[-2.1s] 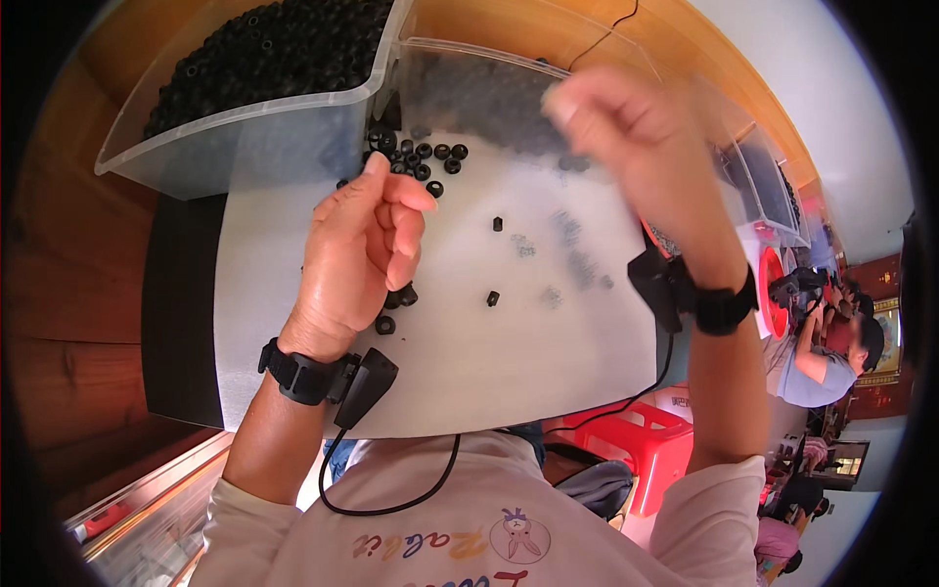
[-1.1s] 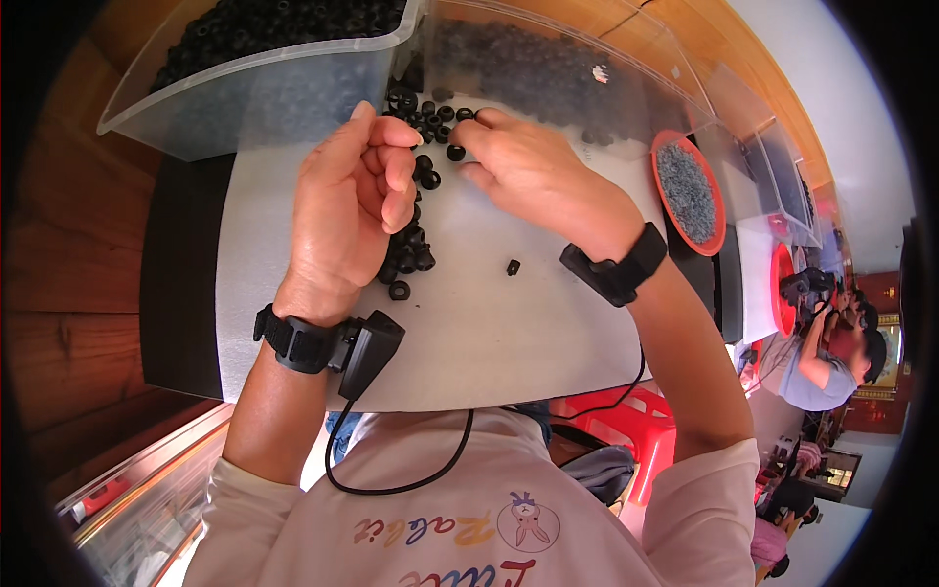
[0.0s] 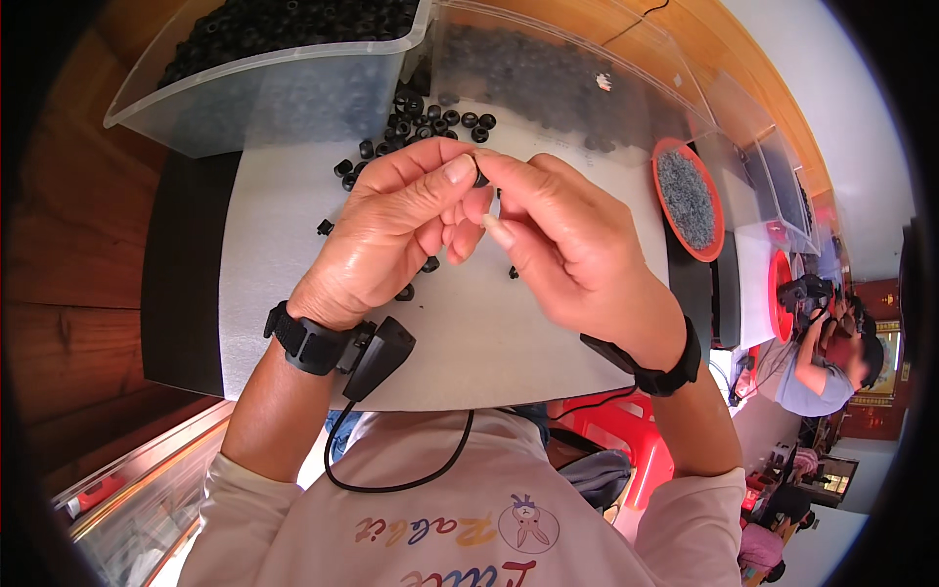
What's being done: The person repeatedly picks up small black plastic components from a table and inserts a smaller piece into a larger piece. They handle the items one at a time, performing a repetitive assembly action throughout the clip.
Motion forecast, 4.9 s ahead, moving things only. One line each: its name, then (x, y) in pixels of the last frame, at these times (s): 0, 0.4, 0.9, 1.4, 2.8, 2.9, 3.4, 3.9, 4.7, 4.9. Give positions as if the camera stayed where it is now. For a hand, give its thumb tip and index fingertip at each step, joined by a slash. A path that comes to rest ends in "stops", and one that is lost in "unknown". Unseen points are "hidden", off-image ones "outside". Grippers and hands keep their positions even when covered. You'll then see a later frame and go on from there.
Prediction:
tiny metal spring: hidden hidden hidden hidden (532, 168) (524, 160) (505, 158) hidden hidden hidden
left hand: (458, 153)/(490, 165) (440, 136)/(484, 166) (439, 138)/(482, 175) (445, 137)/(479, 178) (455, 154)/(490, 166) (456, 155)/(490, 166) (455, 156)/(493, 165) (457, 157)/(494, 170) (457, 144)/(481, 178) (443, 135)/(493, 154)
right hand: (499, 222)/(478, 158) (571, 206)/(566, 194) (568, 206)/(568, 202) (563, 209)/(564, 195) (542, 188)/(537, 180) (537, 179)/(533, 171) (516, 161)/(514, 160) (497, 161)/(487, 154) (492, 189)/(482, 155) (538, 207)/(532, 189)

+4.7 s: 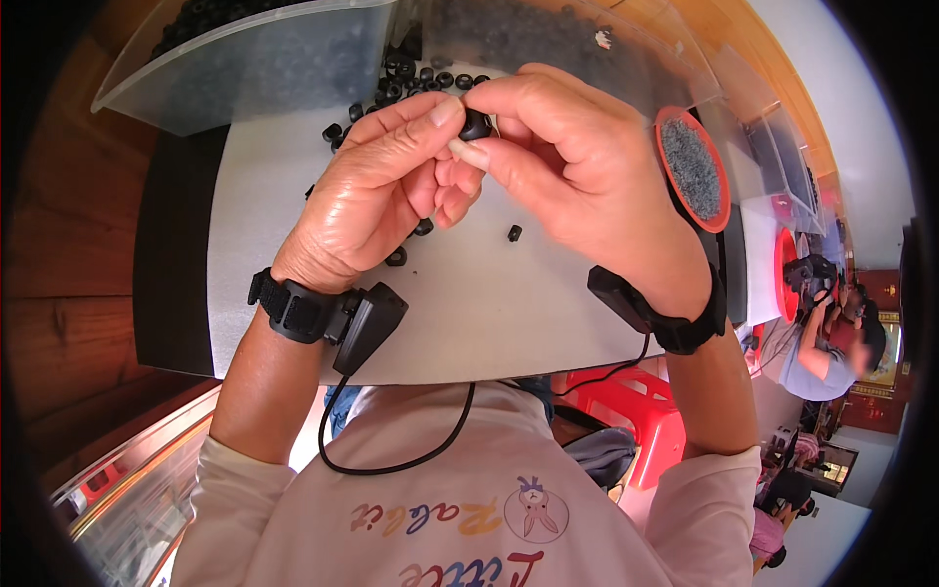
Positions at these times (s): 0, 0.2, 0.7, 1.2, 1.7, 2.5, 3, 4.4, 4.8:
round black plastic shell: (474, 123) (464, 114) (464, 94) (507, 101) (511, 147) (519, 158) (517, 167) (507, 160) (509, 157)
small black plastic plunger: (514, 233) (514, 233) (516, 234) (527, 226) (553, 145) (540, 151) (531, 170) hidden hidden
left hand: (443, 95)/(471, 131) (428, 86)/(483, 107) (421, 61)/(476, 115) (478, 69)/(512, 123) (502, 109)/(516, 150) (508, 118)/(521, 160) (512, 126)/(526, 174) (515, 109)/(520, 183) (513, 111)/(522, 186)
right hand: (482, 142)/(469, 104) (534, 163)/(527, 145) (520, 238)/(525, 224) (523, 235)/(526, 220) (559, 172)/(564, 150) (550, 183)/(555, 160) (528, 197)/(549, 171) (501, 175)/(502, 167) (501, 171)/(502, 169)

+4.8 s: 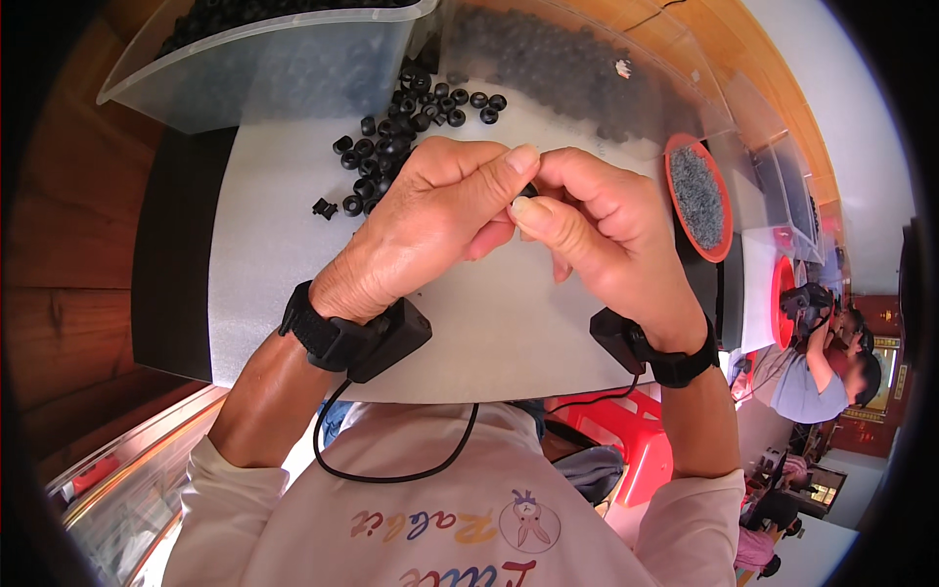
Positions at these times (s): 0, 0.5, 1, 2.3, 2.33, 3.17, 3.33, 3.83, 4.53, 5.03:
round black plastic shell: (527, 191) (530, 194) (538, 195) (533, 172) (534, 173) (542, 178) (534, 170) (521, 153) (534, 172) (521, 182)
small black plastic plunger: hidden hidden hidden (548, 170) (549, 171) (541, 158) (540, 155) (535, 147) hidden hidden
left hand: (535, 145)/(536, 220) (544, 145)/(547, 216) (544, 143)/(544, 222) (522, 137)/(531, 193) (522, 137)/(531, 193) (542, 145)/(531, 189) (529, 134)/(529, 182) (512, 119)/(527, 167) (524, 153)/(533, 191) (513, 158)/(523, 200)
right hand: (518, 206)/(518, 201) (519, 207)/(519, 206) (527, 218)/(513, 196) (565, 172)/(559, 173) (565, 171)/(558, 174) (550, 154)/(560, 201) (541, 154)/(558, 184) (512, 189)/(552, 155) (521, 188)/(547, 162) (519, 204)/(526, 177)

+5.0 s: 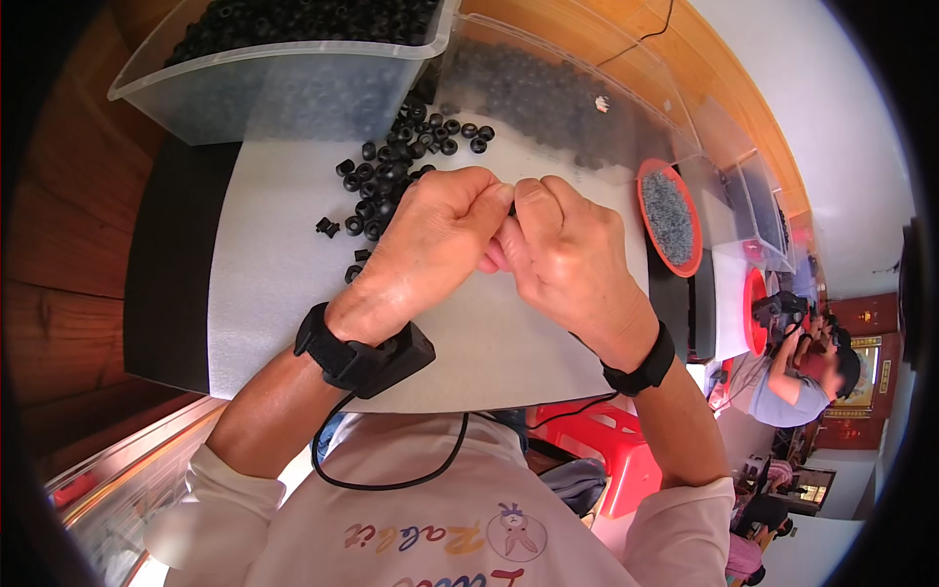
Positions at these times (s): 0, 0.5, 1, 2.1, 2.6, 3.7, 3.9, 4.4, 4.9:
round black plastic shell: (512, 208) (512, 187) (585, 113) hidden hidden hidden hidden hidden hidden
small black plastic plunger: hidden (521, 175) (594, 111) hidden hidden hidden hidden hidden hidden
round black plastic shell: hidden hidden hidden (448, 268) (486, 289) (523, 219) (512, 206) (497, 175) (485, 170)
left hand: (506, 187)/(513, 224) (497, 169)/(510, 210) (477, 141)/(504, 192) (338, 84)/(377, 101) (352, 98)/(387, 116) (526, 205)/(511, 235) (508, 186)/(515, 215) (488, 150)/(497, 202) (475, 147)/(479, 198)
right hand: (509, 228)/(517, 204) (506, 211)/(530, 184) (573, 127)/(601, 106) (461, 261)/(451, 226) (518, 225)/(506, 204) (527, 239)/(518, 203) (527, 227)/(522, 182) (565, 199)/(558, 194) (561, 254)/(562, 246)

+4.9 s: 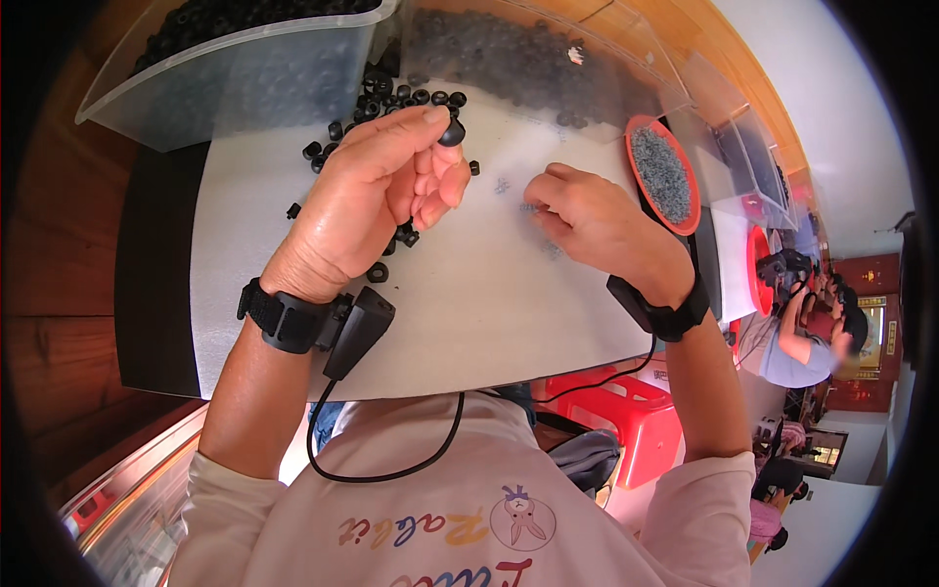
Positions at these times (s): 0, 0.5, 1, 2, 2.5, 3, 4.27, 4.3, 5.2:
round black plastic shell: (452, 132) (448, 134) (446, 131) (436, 120) (436, 118) (434, 118) (431, 132) (431, 133) (460, 143)
left hand: (433, 106)/(443, 160) (433, 109)/(444, 162) (429, 105)/(439, 160) (415, 99)/(435, 152) (415, 99)/(430, 148) (412, 96)/(433, 149) (412, 108)/(428, 153) (414, 109)/(430, 153) (442, 118)/(467, 146)
right hand: (548, 217)/(549, 208) (549, 208)/(546, 200) (543, 215)/(541, 204) (599, 206)/(598, 205) (592, 192)/(583, 181) (589, 172)/(583, 159) (540, 168)/(532, 160) (538, 166)/(531, 157) (485, 130)/(469, 121)

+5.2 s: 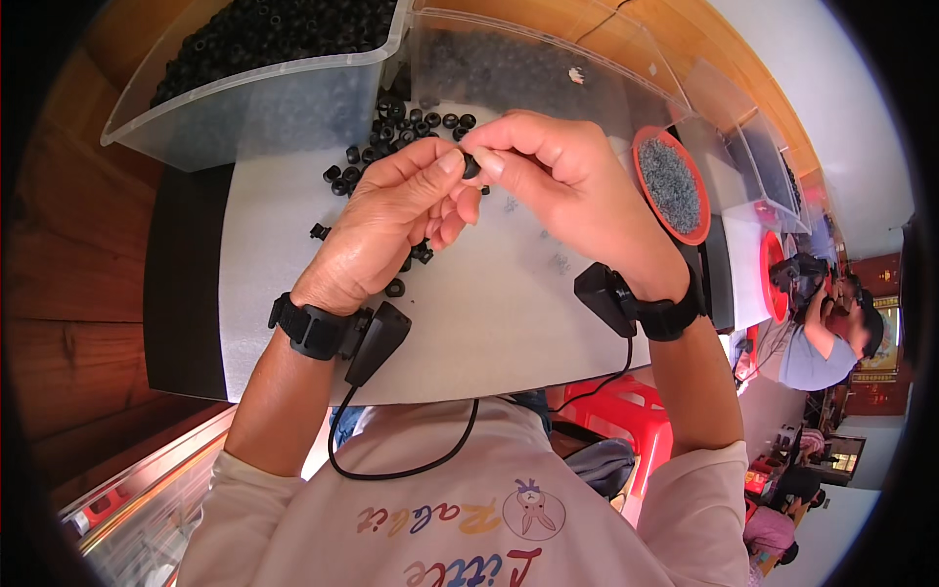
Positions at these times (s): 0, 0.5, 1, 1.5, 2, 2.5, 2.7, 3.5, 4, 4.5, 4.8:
round black plastic shell: (469, 166) (456, 157) (428, 133) (442, 143) (458, 162) (475, 190) (479, 200) (491, 214) (488, 222) stops
small black plastic plunger: (486, 189) (486, 189) (486, 182) (488, 176) (520, 192) (513, 196) (515, 199) (513, 217) (504, 237) (501, 253) (493, 242)
left hand: (450, 146)/(475, 171) (432, 135)/(464, 157) (408, 116)/(437, 153) (421, 121)/(447, 161) (442, 139)/(458, 175) (462, 160)/(474, 204) (469, 168)/(482, 212) (485, 185)/(492, 225) (487, 180)/(495, 237) (495, 185)/(499, 250) (494, 176)/(474, 255)
right hand: (490, 157)/(476, 148) (494, 177)/(467, 146) (501, 180)/(501, 177) (500, 185)/(490, 171) (526, 206)/(511, 182) (522, 211)/(515, 188) (522, 217)/(521, 195) (518, 229)/(522, 212) (510, 249)/(516, 226) (499, 269)/(502, 199) (497, 262)/(494, 203)

